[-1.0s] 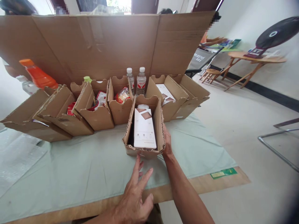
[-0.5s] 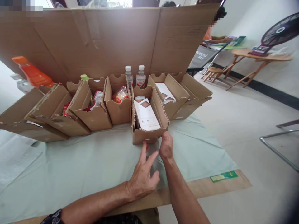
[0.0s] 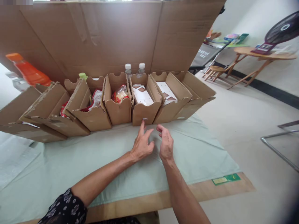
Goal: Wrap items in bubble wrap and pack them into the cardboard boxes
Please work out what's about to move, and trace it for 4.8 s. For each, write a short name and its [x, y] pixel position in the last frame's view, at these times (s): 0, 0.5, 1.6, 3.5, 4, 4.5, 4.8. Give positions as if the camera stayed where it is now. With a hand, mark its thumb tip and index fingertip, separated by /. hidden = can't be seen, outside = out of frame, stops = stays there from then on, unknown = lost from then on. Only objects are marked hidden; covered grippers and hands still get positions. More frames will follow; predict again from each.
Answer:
cardboard box with white carton: [146, 103] [138, 91] stops
cardboard box with rice cracker bag: [119, 101] [119, 101] [161, 163] [135, 125] [134, 124] [133, 123] [127, 125]
bubble wrap sheet: hidden hidden hidden hidden outside [4, 167] [72, 178]
left hand: [151, 143]/[154, 130] [109, 158]/[115, 150] [105, 167]/[98, 142] [105, 151]/[104, 138] [21, 168]/[21, 160] [2, 172]/[10, 170] [78, 185]/[86, 180]
right hand: [165, 129]/[157, 125] [139, 131]/[140, 121] [187, 201]/[196, 178] [149, 150]/[153, 154] unknown

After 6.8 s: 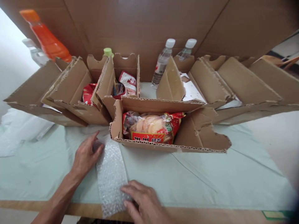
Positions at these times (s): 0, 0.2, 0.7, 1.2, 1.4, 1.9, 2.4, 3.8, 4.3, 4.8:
bubble wrap sheet: [111, 175] [113, 170] [111, 157] [108, 156] [108, 158] [111, 163] [111, 162] hidden hidden [180, 138]
left hand: [101, 143]/[99, 132] [97, 154]/[97, 141] [96, 182]/[99, 169] [95, 183]/[89, 165] [96, 191]/[100, 181] [93, 188]/[97, 184] [96, 182]/[96, 172] [112, 172]/[111, 154] [119, 169]/[123, 163] [112, 161]/[108, 140]
right hand: [128, 205]/[118, 191] [134, 201]/[121, 182] [121, 181]/[120, 176] [118, 180]/[106, 177] [118, 178]/[108, 178] [114, 174]/[110, 171] [112, 178]/[106, 174] unknown

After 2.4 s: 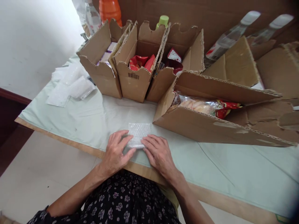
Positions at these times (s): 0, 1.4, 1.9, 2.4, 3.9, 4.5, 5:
cardboard box with rice cracker bag: [220, 112] [220, 112] [220, 112] [220, 112] [201, 128] [211, 121] [219, 91]
bubble wrap sheet: [139, 136] hidden hidden [229, 129] [215, 117] [211, 104] [210, 75]
left hand: [133, 145]/[133, 138] [148, 141]/[148, 127] [153, 141]/[158, 137] [152, 132]/[150, 114] [158, 182]/[173, 164] [168, 183]/[186, 168] [193, 150]/[206, 132]

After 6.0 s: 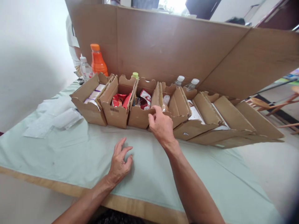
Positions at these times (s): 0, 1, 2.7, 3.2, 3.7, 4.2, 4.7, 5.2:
cardboard box with dark red pouch: [143, 105] [168, 160] hidden [184, 144] stops
bubble wrap sheet: hidden hidden [65, 115] [120, 175] [151, 188] [149, 180] [148, 186] [145, 182]
left hand: [128, 154]/[132, 148] [135, 160]/[129, 138] [68, 119]/[63, 112] [97, 174]/[103, 169] [116, 171]/[122, 160] [126, 175]/[117, 152] [124, 171]/[122, 155] [119, 180]/[128, 177]
right hand: [150, 114]/[150, 107] [174, 202]/[189, 176] unknown

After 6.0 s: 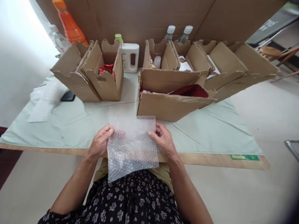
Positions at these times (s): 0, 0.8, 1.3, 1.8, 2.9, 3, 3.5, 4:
bubble wrap sheet: [132, 146] [134, 142] [134, 142] [137, 136] [126, 134] [126, 135] [123, 130] [124, 130]
left hand: [114, 129]/[115, 132] [123, 139]/[126, 129] [104, 163]/[115, 145] [117, 137]/[116, 140] [115, 138]/[123, 131] [117, 157]/[125, 146] [116, 145]/[116, 133] [118, 146]/[120, 138]
right hand: [148, 132]/[150, 125] [158, 142]/[157, 134] [157, 156]/[149, 151] [157, 138]/[158, 138] [138, 149]/[134, 139] [138, 148]/[133, 143] [136, 143]/[139, 129] [132, 136]/[131, 128]

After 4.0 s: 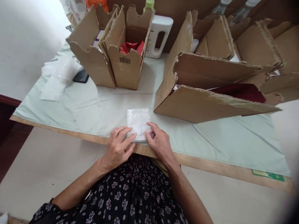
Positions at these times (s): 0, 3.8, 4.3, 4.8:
cardboard box with dark red pouch: [215, 90] [215, 90] [237, 143] [225, 135]
bubble wrap sheet: [139, 124] [221, 99] [241, 151] [226, 144]
left hand: [132, 140]/[136, 133] [168, 100]/[167, 75] [180, 154]/[179, 115] [170, 142]/[161, 107]
right hand: [147, 132]/[146, 123] [281, 116]/[281, 97] [247, 160]/[265, 145] unknown

